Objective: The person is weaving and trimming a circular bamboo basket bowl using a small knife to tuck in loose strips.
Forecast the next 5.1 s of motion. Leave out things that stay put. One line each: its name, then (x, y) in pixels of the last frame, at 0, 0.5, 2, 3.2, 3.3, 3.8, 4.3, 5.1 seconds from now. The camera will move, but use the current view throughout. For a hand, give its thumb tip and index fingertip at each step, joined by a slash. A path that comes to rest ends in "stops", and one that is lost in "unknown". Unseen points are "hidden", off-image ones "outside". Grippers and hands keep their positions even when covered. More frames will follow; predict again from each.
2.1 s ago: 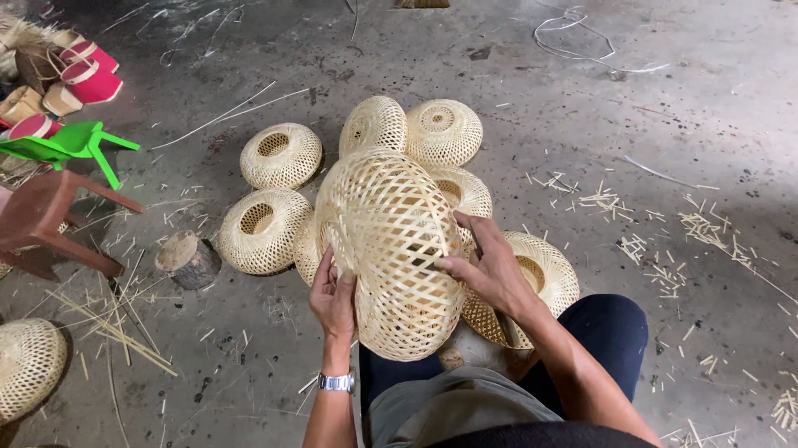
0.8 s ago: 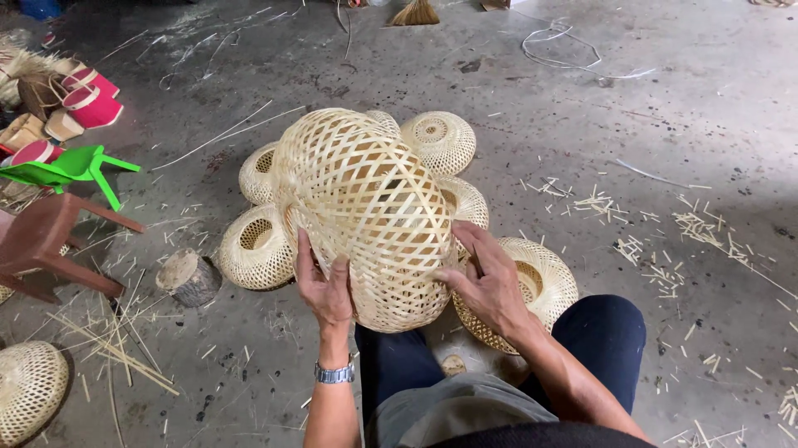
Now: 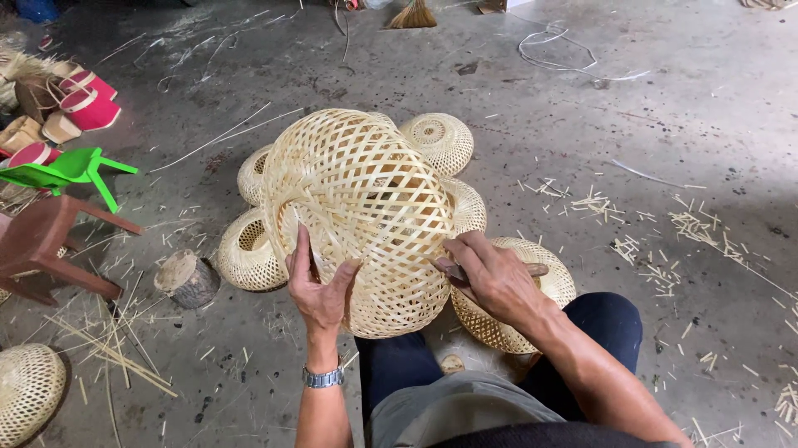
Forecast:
large woven bamboo basket bowl: (359, 221) (344, 203) (391, 265) (370, 242) (369, 240) (363, 231) (358, 223) (359, 225)
small knife with wooden handle: (489, 268) (492, 278) (453, 266) (471, 271) (472, 272) (459, 296) (471, 281) (481, 280)
left hand: (357, 264)/(302, 228) (322, 286)/(275, 235) (354, 268)/(335, 246) (351, 273)/(312, 243) (350, 274)/(310, 243) (332, 265)/(303, 236) (333, 270)/(294, 234) (345, 276)/(297, 237)
right hand: (442, 271)/(448, 242) (443, 279)/(465, 208) (424, 286)/(423, 263) (435, 280)/(442, 260) (434, 283)/(443, 263) (425, 303)/(434, 280) (443, 270)/(443, 247) (440, 275)/(446, 256)

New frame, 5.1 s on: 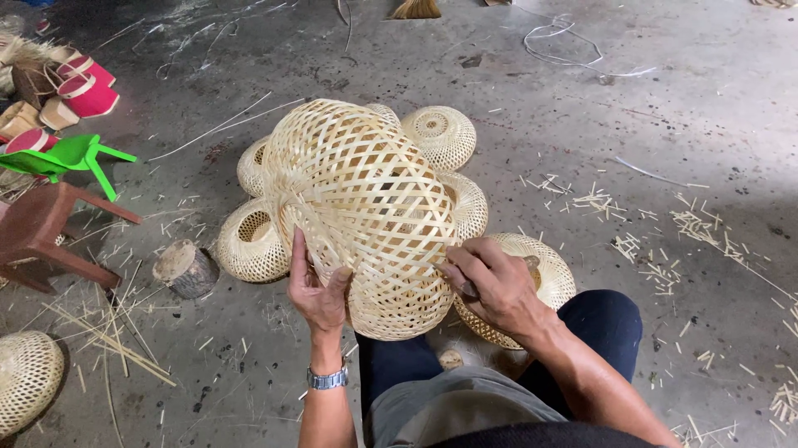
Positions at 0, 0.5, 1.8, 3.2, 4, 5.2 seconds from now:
large woven bamboo basket bowl: (362, 219) (356, 217) (371, 228) (341, 185) (333, 188) (364, 254)
small knife with wooden handle: (484, 276) (479, 272) (489, 305) (479, 319) (477, 339) (472, 350)
left hand: (347, 270)/(298, 230) (358, 275)/(299, 234) (318, 248)/(313, 226) (328, 231)/(286, 200) (388, 260)/(303, 210) (418, 322)/(370, 272)
right hand: (443, 271)/(450, 252) (440, 263)/(446, 249) (451, 272)/(461, 242) (451, 272)/(451, 259) (473, 305)/(460, 302) (464, 313)/(461, 321)

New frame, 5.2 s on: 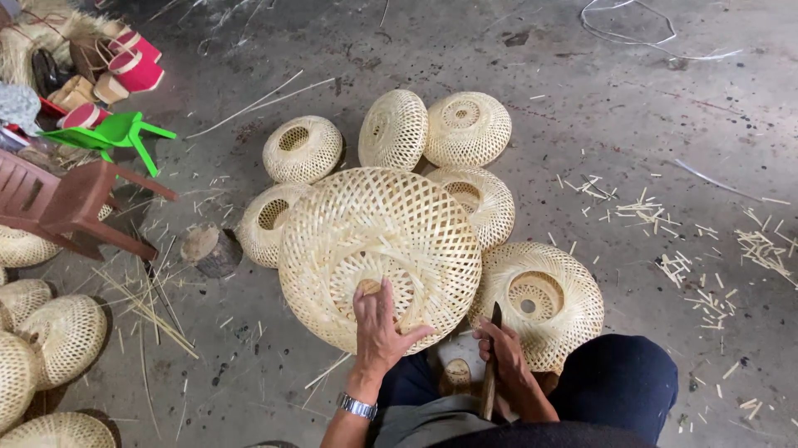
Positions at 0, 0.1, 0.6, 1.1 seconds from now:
small knife with wooden handle: (491, 360) (492, 359) (484, 373) (512, 329)
right hand: (485, 320)/(482, 328) (485, 321)/(480, 330) (472, 328)/(469, 337) (512, 285)/(501, 298)

